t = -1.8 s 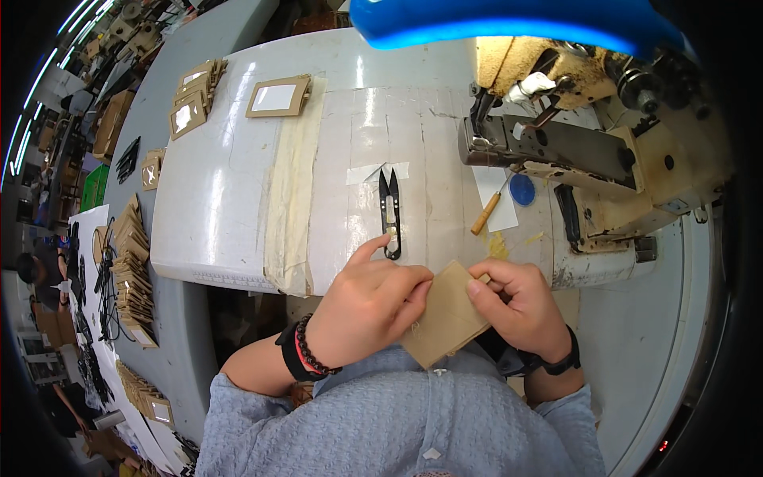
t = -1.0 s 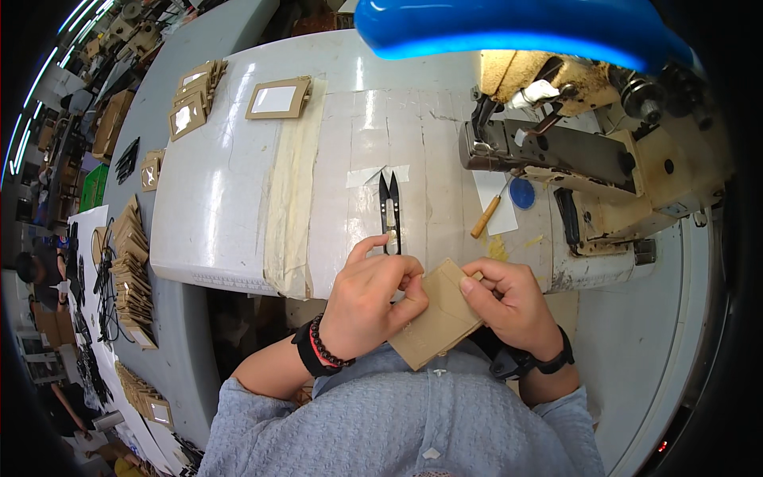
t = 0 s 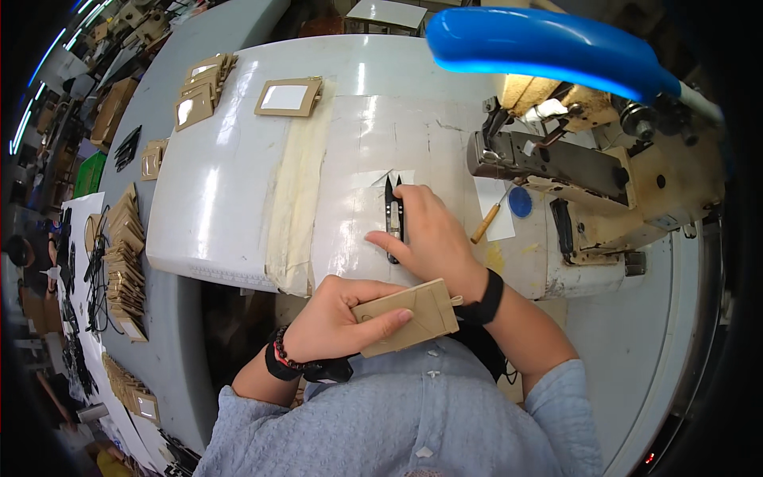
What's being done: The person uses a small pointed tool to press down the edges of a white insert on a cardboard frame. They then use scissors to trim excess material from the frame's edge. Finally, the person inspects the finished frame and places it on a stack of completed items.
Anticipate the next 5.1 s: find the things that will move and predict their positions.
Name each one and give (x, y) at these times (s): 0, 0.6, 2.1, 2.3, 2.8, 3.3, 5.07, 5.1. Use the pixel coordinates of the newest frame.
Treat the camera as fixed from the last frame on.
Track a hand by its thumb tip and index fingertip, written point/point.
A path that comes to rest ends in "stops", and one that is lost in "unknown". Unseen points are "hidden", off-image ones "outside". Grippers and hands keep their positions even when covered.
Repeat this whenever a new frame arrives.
tan card holder frame with gold lettering: (408, 317) (416, 305) (414, 328) (413, 329) (417, 332) (414, 332) (417, 292) (420, 291)
black thread snips: (393, 217) (486, 252) (460, 298) (460, 298) (470, 296) (463, 302) (471, 217) (471, 217)
left hand: (405, 317)/(410, 300) (414, 305)/(424, 285) (413, 325)/(426, 303) (412, 326)/(425, 304) (411, 329)/(424, 309) (412, 328)/(424, 305) (395, 277)/(410, 259) (396, 277)/(412, 257)
right hand: (391, 231)/(407, 198) (495, 261)/(492, 246) (454, 309)/(479, 294) (454, 311)/(478, 294) (462, 311)/(487, 289) (456, 314)/(482, 296) (466, 294)/(454, 295) (465, 293)/(453, 296)

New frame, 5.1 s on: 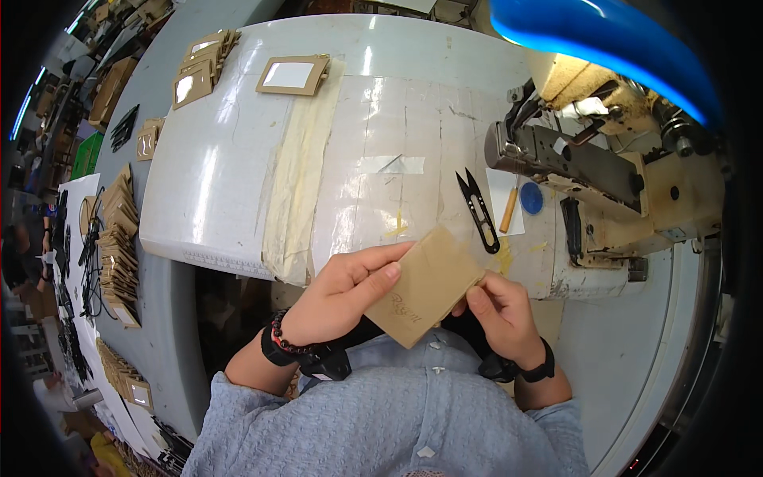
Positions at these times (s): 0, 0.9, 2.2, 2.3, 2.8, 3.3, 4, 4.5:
tan card holder frame with gold lettering: (424, 286) (436, 266) (446, 255) (446, 255) (447, 244) (432, 240) (449, 252) (473, 247)
left hand: (401, 272)/(418, 250) (399, 281)/(413, 252) (407, 264)/(421, 270) (413, 273)/(425, 272) (414, 278)/(426, 270) (398, 270)/(411, 265) (410, 263)/(419, 273) (401, 260)/(406, 245)
right hand: (472, 291)/(458, 292) (483, 278)/(469, 285) (476, 276)/(467, 265) (479, 273)/(467, 264) (488, 266)/(474, 246) (484, 277)/(475, 246) (474, 279)/(475, 247) (510, 251)/(494, 240)

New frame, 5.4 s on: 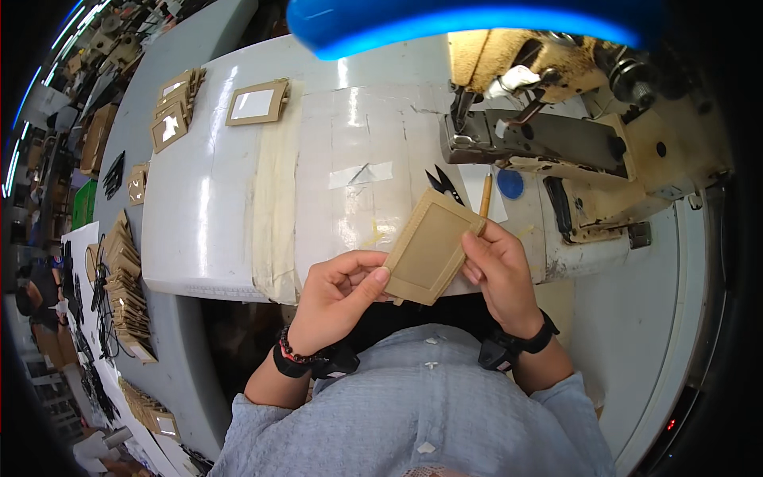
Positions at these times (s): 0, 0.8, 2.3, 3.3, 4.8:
tan card holder frame with gold lettering: (432, 246) (432, 253) (438, 258) (438, 261) (383, 274)
left hand: (383, 274)/(395, 261) (373, 270)/(397, 262) (378, 279)/(390, 265) (372, 278)/(385, 264) (368, 279)/(389, 261)
right hand: (469, 233)/(451, 232) (478, 234)/(462, 231) (495, 231)/(473, 261) (465, 266)/(457, 248) (453, 289)/(429, 278)

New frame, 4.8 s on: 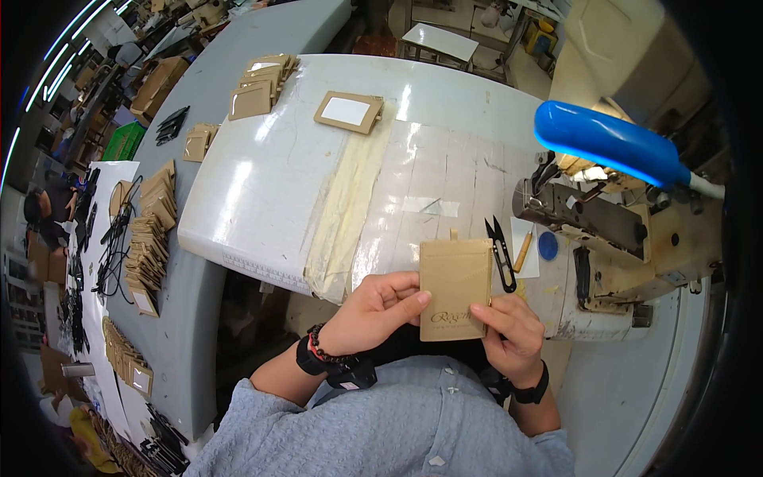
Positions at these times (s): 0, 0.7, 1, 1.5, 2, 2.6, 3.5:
tan card holder frame with gold lettering: (454, 290) (332, 225) (305, 132) (325, 92) (343, 114) stops
left hand: (426, 295)/(443, 285) (328, 239)/(337, 220) (309, 149)/(316, 144) (319, 110)/(321, 103) (332, 138)/(335, 123) (300, 209)/(299, 164) (168, 293)/(137, 294)
right hand: (486, 323)/(476, 306) (489, 313)/(488, 296) (502, 306)/(501, 292) (501, 303)/(500, 294) (508, 300)/(506, 291) (509, 286)/(510, 273) (517, 288)/(516, 276)

